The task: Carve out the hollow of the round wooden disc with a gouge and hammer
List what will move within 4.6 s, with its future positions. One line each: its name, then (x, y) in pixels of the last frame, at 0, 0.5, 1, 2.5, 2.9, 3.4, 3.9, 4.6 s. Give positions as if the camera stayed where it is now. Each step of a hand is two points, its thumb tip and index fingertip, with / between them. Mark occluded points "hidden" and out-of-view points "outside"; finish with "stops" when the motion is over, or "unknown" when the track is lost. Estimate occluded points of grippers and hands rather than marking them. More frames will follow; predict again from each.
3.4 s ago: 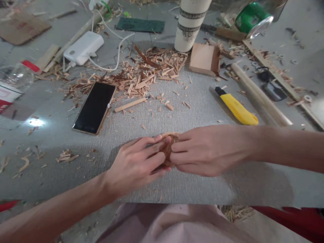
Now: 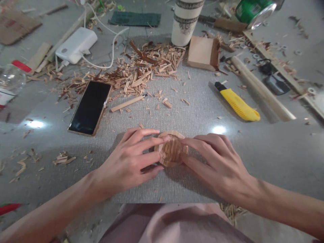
left hand: (161, 162)/(163, 161) (163, 165)/(162, 160) (164, 162)/(162, 158) (163, 161)/(167, 156) (163, 162)/(168, 158) (159, 163)/(164, 162) (165, 188)/(168, 172) (166, 188)/(172, 164)
right hand: (189, 157)/(185, 161) (189, 157)/(186, 163) (187, 158)/(187, 164) (190, 168)/(179, 160) (183, 170)/(171, 157) (198, 163)/(181, 162) (199, 162)/(187, 165) unknown

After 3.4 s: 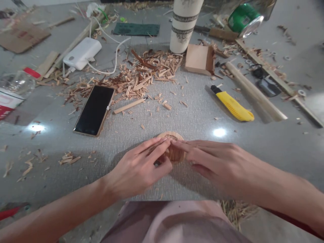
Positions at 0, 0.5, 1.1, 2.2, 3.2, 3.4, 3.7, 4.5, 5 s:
left hand: (160, 162)/(164, 161) (165, 186)/(168, 171) (166, 185)/(172, 162) (165, 179)/(172, 161) (171, 156)/(174, 153) (167, 154)/(175, 155) (171, 156)/(177, 158) (167, 157)/(175, 155) (173, 151)/(180, 137)

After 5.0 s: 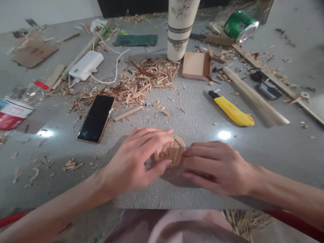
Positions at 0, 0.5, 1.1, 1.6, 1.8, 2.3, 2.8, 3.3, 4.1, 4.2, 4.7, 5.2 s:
left hand: (170, 158)/(177, 144) (166, 139)/(169, 143) (159, 137)/(158, 146) (161, 137)/(158, 144) (163, 136)/(162, 141) (166, 137)/(162, 146) (166, 138)/(159, 151) (165, 141)/(168, 128) (170, 160)/(175, 142) (171, 161)/(174, 140) (170, 158)/(175, 144) (169, 155)/(175, 141)
right hand: (184, 168)/(181, 169) (184, 142)/(179, 143) (181, 141)/(180, 145) (177, 159)/(175, 143) (176, 150)/(177, 145) (179, 142)/(182, 152) (179, 143)/(182, 154) (179, 147)/(189, 142) (183, 155)/(183, 141) (182, 156)/(183, 141) (180, 158)/(182, 142) (183, 146)/(183, 141)

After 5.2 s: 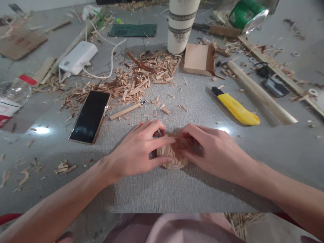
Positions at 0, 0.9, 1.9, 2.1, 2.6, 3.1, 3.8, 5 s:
left hand: (169, 156)/(176, 142) (170, 159)/(170, 145) (165, 158)/(169, 144) (166, 157)/(169, 144) (164, 158)/(169, 144) (165, 156)/(163, 147) (167, 154)/(165, 159) (181, 177)/(176, 147)
right hand: (183, 147)/(184, 142) (181, 147)/(182, 142) (180, 152)/(180, 148) (180, 151)/(180, 149) (183, 150)/(182, 150) (185, 149)/(185, 152) stops

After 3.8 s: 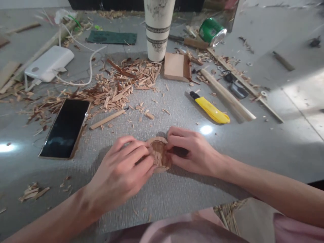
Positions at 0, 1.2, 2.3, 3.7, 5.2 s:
left hand: (152, 159)/(152, 164) (168, 180)/(162, 151) (168, 182)/(159, 153) (152, 180)/(161, 163) (155, 191)/(164, 160)
right hand: (170, 152)/(171, 154) (170, 152)/(173, 154) (172, 151)/(164, 149) (171, 146)/(161, 143) (172, 144)/(162, 139)

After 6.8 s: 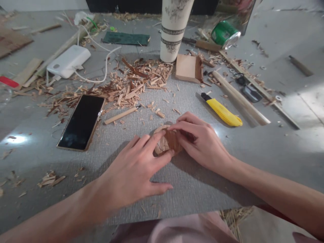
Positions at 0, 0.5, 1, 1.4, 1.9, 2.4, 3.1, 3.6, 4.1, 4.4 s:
left hand: (168, 184)/(173, 154) (175, 183)/(170, 152) (167, 181)/(170, 149) (165, 178)/(170, 149) (165, 177)/(171, 150) (163, 164)/(168, 155) (161, 157)/(163, 156) (161, 156)/(158, 159) (161, 159)/(163, 153) (162, 159)/(159, 153)
right hand: (181, 135)/(168, 132) (178, 131)/(165, 129) (177, 132)/(166, 129) (176, 132)/(166, 132) (170, 132)/(167, 133) (173, 137)/(176, 138) (178, 153)/(175, 158) stops

